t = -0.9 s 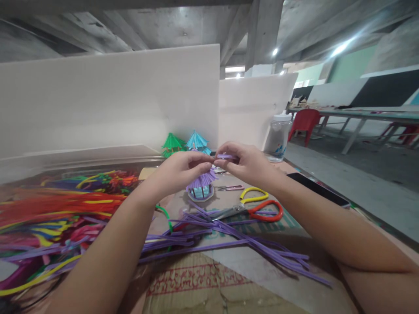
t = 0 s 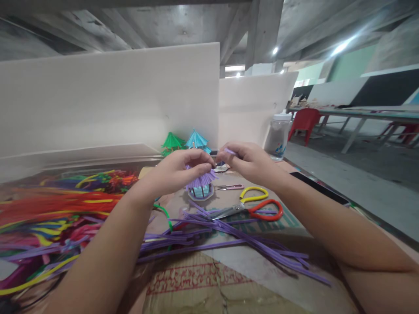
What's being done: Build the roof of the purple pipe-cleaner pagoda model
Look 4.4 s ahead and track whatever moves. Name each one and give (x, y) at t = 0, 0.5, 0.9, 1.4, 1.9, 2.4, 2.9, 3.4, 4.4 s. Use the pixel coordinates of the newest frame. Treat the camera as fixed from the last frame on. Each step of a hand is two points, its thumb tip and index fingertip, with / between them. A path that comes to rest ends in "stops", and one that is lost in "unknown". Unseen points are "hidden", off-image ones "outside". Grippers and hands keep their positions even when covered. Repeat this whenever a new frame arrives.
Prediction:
short purple pipe cleaner: (226, 153) (223, 162) (221, 164) (221, 165) (226, 162) (225, 163) (215, 157) (209, 156) (198, 151)
left hand: (212, 166)/(213, 170) (212, 168)/(212, 173) (213, 170)/(212, 176) (215, 170)/(213, 175) (216, 176)/(214, 183) (217, 175)/(215, 181) (213, 157)/(211, 158) (204, 150)/(203, 153) (183, 137)/(181, 140)
right hand: (220, 156)/(220, 163) (219, 165)/(217, 170) (222, 167)/(217, 171) (222, 170)/(217, 170) (220, 168)/(223, 177) (210, 171)/(222, 176) (207, 168)/(207, 171) (212, 161)/(206, 167) (217, 166)/(216, 175)

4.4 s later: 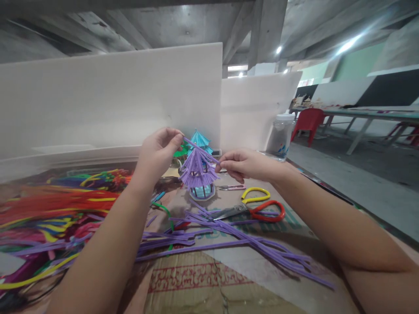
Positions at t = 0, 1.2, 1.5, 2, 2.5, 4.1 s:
short purple pipe cleaner: (200, 151) (208, 161) (210, 166) (214, 199) (215, 206) hidden
blue hot glue gun: hidden (231, 158) (231, 158) (231, 158) (231, 158) (233, 148)
left hand: (185, 137)/(183, 141) (204, 150)/(202, 155) (198, 148)/(193, 156) (192, 148)/(191, 149) (201, 147)/(202, 150) (194, 158)/(195, 150)
right hand: (219, 167)/(217, 175) (210, 175)/(215, 181) (215, 172)/(222, 178) (221, 210)/(226, 214) (222, 206)/(225, 211) (235, 157)/(234, 159)

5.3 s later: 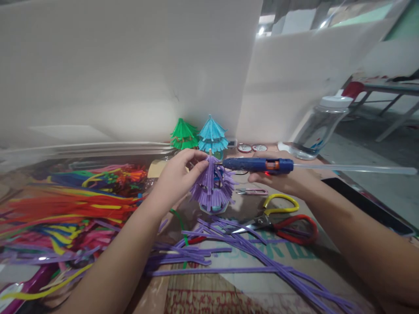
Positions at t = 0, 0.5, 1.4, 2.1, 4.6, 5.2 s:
blue hot glue gun: (258, 166) (257, 166) (256, 165) (256, 165) (257, 174) (254, 185)
right hand: (243, 181)/(251, 172) (236, 180)/(247, 171) (235, 177)/(248, 173) (233, 177)/(246, 173) (242, 186)/(252, 184) (242, 193)/(260, 188)

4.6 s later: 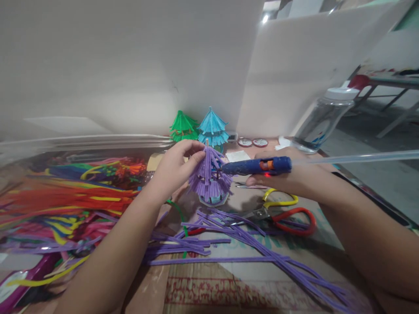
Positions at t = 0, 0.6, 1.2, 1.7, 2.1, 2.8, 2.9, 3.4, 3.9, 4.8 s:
blue hot glue gun: (258, 167) (254, 177) (253, 181) (257, 180) stops
right hand: (242, 179)/(252, 176) (242, 186)/(260, 181) (251, 182)/(260, 180) (248, 189)/(263, 186) (246, 191)/(255, 184) (244, 187)/(260, 182) stops

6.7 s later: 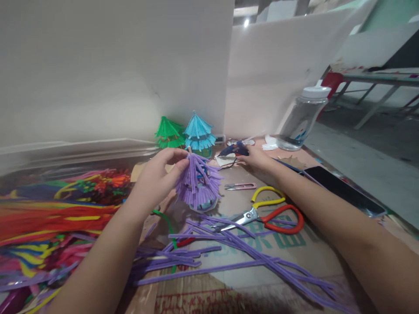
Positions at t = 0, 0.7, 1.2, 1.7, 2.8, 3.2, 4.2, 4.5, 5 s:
short purple pipe cleaner: hidden hidden hidden hidden hidden hidden (204, 184) (219, 194) (221, 193)
blue hot glue gun: (234, 150) (233, 168) (232, 166) hidden (232, 152) stops
purple pipe-cleaner pagoda: (198, 182) (197, 184) (198, 184) (198, 184) (197, 185) (197, 184) (192, 187) (194, 187) (198, 185)
left hand: (187, 160)/(189, 157) (187, 161)/(189, 158) (188, 160)/(189, 157) (187, 161)/(190, 158) (187, 161)/(189, 157) (187, 160)/(189, 157) (187, 163)/(187, 171) (190, 161)/(191, 160) (194, 164)/(192, 157)
right hand: (238, 158)/(240, 152) (234, 194)/(235, 195) (243, 168)/(232, 163) unknown

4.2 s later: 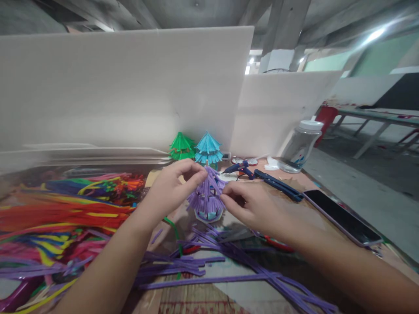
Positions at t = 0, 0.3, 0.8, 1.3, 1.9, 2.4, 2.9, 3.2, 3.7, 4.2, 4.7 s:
short purple pipe cleaner: (218, 192) (229, 202) (230, 203) (231, 207) (230, 205) (228, 204) (228, 204) (229, 203) (228, 204) (223, 203) (224, 202)
left hand: (207, 173)/(204, 180) (208, 172)/(208, 171) (208, 175)/(206, 169) (210, 177)/(208, 173) (212, 178)/(210, 174) (211, 178)/(209, 176) (211, 178)/(209, 177) (211, 178)/(209, 175) (208, 175)/(205, 172) stops
right hand: (222, 199)/(227, 206) (225, 194)/(230, 202) (225, 195)/(231, 204) (226, 198)/(232, 206) (223, 197)/(229, 206) (222, 198)/(227, 205) (223, 197)/(227, 204) (224, 194)/(228, 201) (222, 197)/(233, 207) (218, 199)/(218, 213) (219, 200)/(222, 210)

